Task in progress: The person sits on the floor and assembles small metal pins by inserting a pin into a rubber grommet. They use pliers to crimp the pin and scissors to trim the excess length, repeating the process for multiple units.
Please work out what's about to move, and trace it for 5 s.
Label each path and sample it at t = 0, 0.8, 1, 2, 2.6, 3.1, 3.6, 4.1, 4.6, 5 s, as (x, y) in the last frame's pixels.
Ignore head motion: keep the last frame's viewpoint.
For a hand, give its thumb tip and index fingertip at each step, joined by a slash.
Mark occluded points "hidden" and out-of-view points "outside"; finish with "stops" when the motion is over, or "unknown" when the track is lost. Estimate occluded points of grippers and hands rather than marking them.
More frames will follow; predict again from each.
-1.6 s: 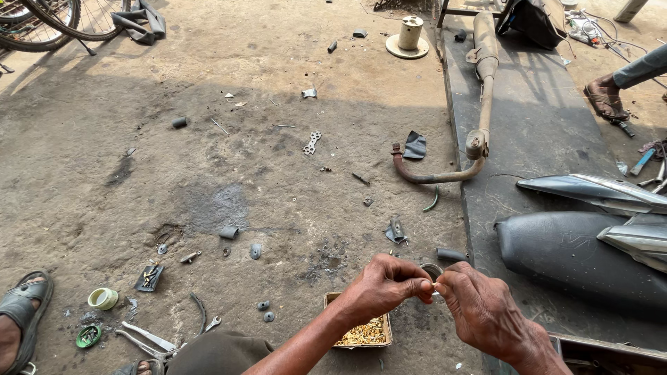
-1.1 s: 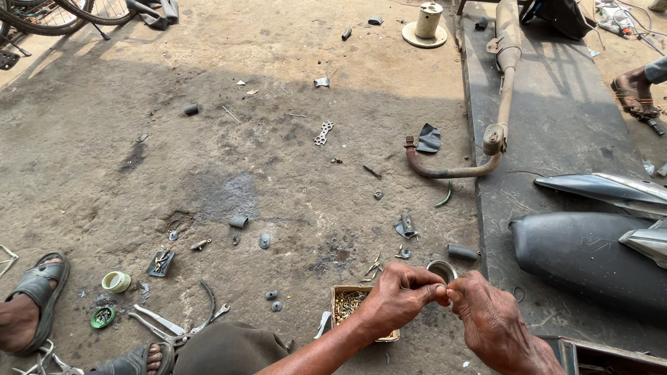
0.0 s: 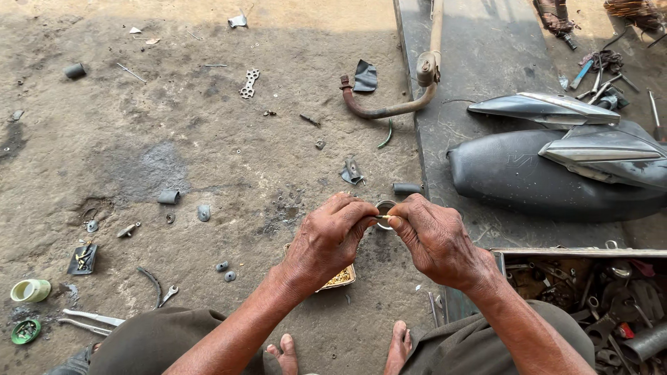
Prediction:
small brass pin with black rubber sleeve: (384, 217) (379, 232) (379, 232) (378, 218) (380, 221) (384, 226) (380, 234) (378, 234) (378, 233) (382, 220)
left hand: (374, 224)/(374, 211) (363, 242)/(376, 223) (362, 245)/(374, 225) (359, 224)/(368, 213) (371, 232)/(372, 217) (375, 236)/(374, 223) (374, 242)/(374, 231) (368, 244)/(372, 233) (367, 246)/(372, 232) (375, 242)/(379, 225)
right hand: (391, 223)/(394, 217) (384, 233)/(385, 238) (385, 233)/(383, 239) (391, 219)/(385, 219) (395, 220)/(390, 223) (393, 228)/(394, 223) (390, 233)/(388, 234) (385, 234)/(385, 237) (385, 232)/(383, 238) (391, 221)/(387, 232)

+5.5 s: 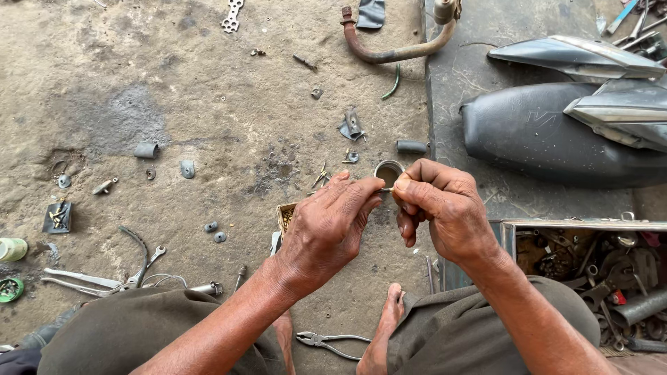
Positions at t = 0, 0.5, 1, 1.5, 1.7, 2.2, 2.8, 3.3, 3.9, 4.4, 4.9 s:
small brass pin with black rubber sleeve: (387, 190) (383, 194) (383, 203) (378, 205) (378, 204) (378, 195) (385, 178) (379, 185) (384, 201) (387, 216) (384, 211)
left hand: (375, 203)/(377, 183) (375, 205)/(375, 191) (374, 214)/(376, 200) (368, 215)/(371, 202) (366, 216)/(369, 206) (370, 213)/(372, 199) (372, 192)/(372, 165) (371, 192)/(370, 180) (376, 210)/(377, 196) (381, 224)/(382, 213) (372, 220)/(378, 207)
right hand: (406, 180)/(402, 197) (398, 192)/(393, 197) (397, 201)/(393, 206) (389, 203)/(386, 209) (388, 202)/(385, 210) (387, 192)/(383, 203) (406, 169)/(401, 184) (396, 183)/(389, 190) (395, 204)/(394, 202) (396, 214)/(396, 217) (390, 209)/(390, 216)

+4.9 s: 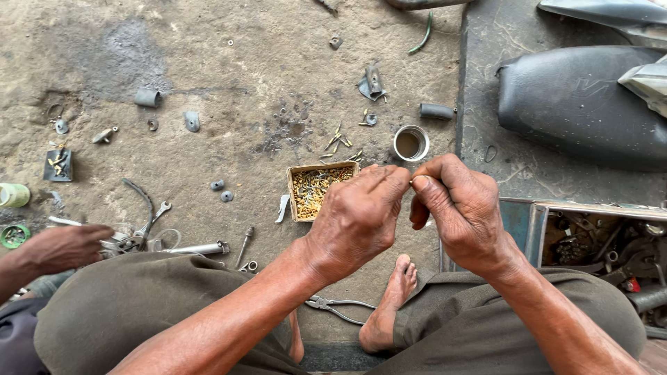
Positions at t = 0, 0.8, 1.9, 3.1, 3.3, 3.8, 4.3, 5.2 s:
small brass pin with black rubber sleeve: (411, 182) (426, 149) (421, 155) (415, 160) (416, 158) (438, 117) (443, 83) (414, 137)
left hand: (396, 192)/(405, 178) (410, 165)/(421, 149) (411, 167)/(412, 151) (413, 166)/(416, 163) (418, 163)/(415, 165) (436, 132)/(439, 117) (407, 99)/(407, 69) (408, 150)/(399, 138)
right hand: (419, 180)/(416, 188) (440, 140)/(436, 156) (441, 152)/(433, 158) (425, 156)/(421, 161) (427, 153)/(422, 158) (454, 102)/(448, 115) (475, 73)/(461, 92) (443, 159)/(446, 126)

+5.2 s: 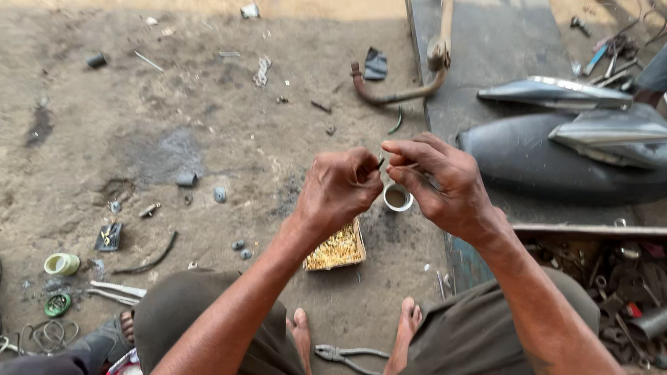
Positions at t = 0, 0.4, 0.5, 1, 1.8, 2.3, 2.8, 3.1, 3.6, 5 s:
small brass pin with black rubber sleeve: (380, 164) (386, 178) (388, 179) (390, 174) (392, 164) (400, 196) (423, 242) (427, 247) (435, 253) (464, 299)
steel combination pliers: (340, 355) (340, 355) (340, 355) (340, 355) (343, 314) (495, 235) (494, 248) (493, 254) (496, 257) (530, 320)
left hand: (378, 172)/(371, 166) (381, 178)/(378, 173) (384, 178)/(385, 175) (397, 176)/(396, 181) (381, 166)/(386, 161) (385, 195)/(384, 201) (410, 239)/(409, 243) (412, 244)/(407, 254) (417, 248)/(414, 258) (431, 298)/(446, 289)
right hand: (397, 170)/(392, 148) (393, 178)/(394, 173) (394, 178)/(395, 174) (367, 328)/(361, 327) (367, 333)/(356, 331) (495, 277)/(503, 238) (524, 284)/(530, 244) (532, 287)/(531, 247) (547, 286)/(533, 239) (602, 365)/(592, 331)

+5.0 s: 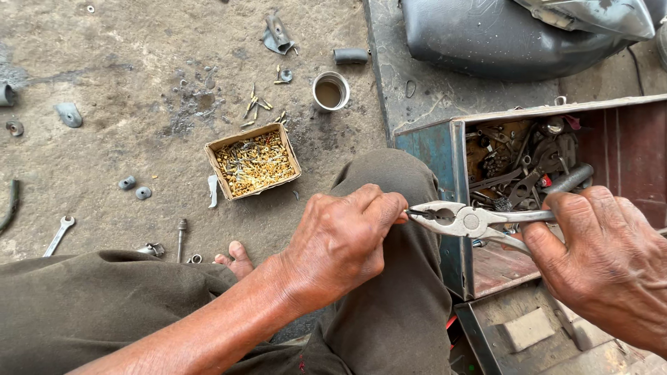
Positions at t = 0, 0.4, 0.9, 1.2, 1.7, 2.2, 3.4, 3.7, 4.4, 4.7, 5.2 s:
small brass pin with black rubber sleeve: (414, 213) (418, 209) (413, 201) (407, 204) (411, 206) (406, 203) (402, 210) (408, 217) (395, 217) (388, 210) (404, 183)
steel combination pliers: (482, 223) (477, 224) (483, 212) (476, 214) (474, 219) (459, 227) (466, 219) (463, 230) (446, 238) (444, 233) (491, 188)
left hand: (379, 223)/(397, 212) (386, 225)/(392, 215) (391, 213)/(398, 208) (373, 211)/(387, 207) (375, 226)/(390, 212) (376, 220)/(386, 209) (364, 232)/(384, 214) (375, 235)/(389, 218) (364, 238)/(382, 216) (369, 218)/(383, 207) (389, 187)/(381, 201)
right hand: (542, 252)/(538, 222) (514, 264)/(533, 242) (539, 241)/(535, 219) (538, 233)/(534, 215) (521, 255)/(531, 240) (493, 273)/(499, 255) (501, 245)/(522, 228) (496, 268)/(515, 251) (471, 278)/(471, 261) (472, 275)/(474, 260) (517, 230)/(527, 188)

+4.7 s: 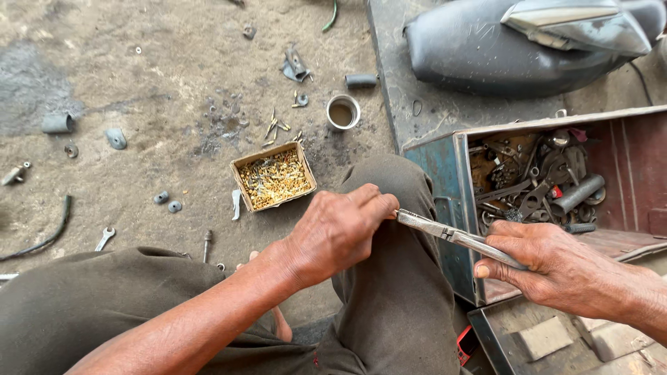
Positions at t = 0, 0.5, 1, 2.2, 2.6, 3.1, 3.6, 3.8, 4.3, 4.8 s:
small brass pin with black rubber sleeve: (396, 213) (407, 182) (406, 188) (405, 191) (396, 186) (399, 191) (403, 200) (399, 196) (393, 179) (382, 168)
steel combination pliers: (452, 235) (491, 187) (480, 184) (474, 197) (464, 196) (471, 205) (473, 224) (468, 228) (496, 165) (433, 86)
left hand: (377, 217)/(390, 207) (393, 185)/(387, 199) (390, 186)/(378, 210) (384, 196)/(390, 197) (370, 194)/(379, 187) (356, 200)/(377, 184) (374, 215)/(379, 194) (371, 214)/(375, 190) (378, 197)/(370, 176) (378, 187)/(371, 163)
right hand: (480, 274)/(483, 262) (520, 227)/(525, 186) (522, 216)/(521, 174) (523, 223)/(519, 199) (512, 228)/(515, 204) (508, 238)/(519, 211) (500, 269)/(512, 251) (498, 275)/(509, 259) (489, 224)/(473, 201) (407, 174)/(400, 163)

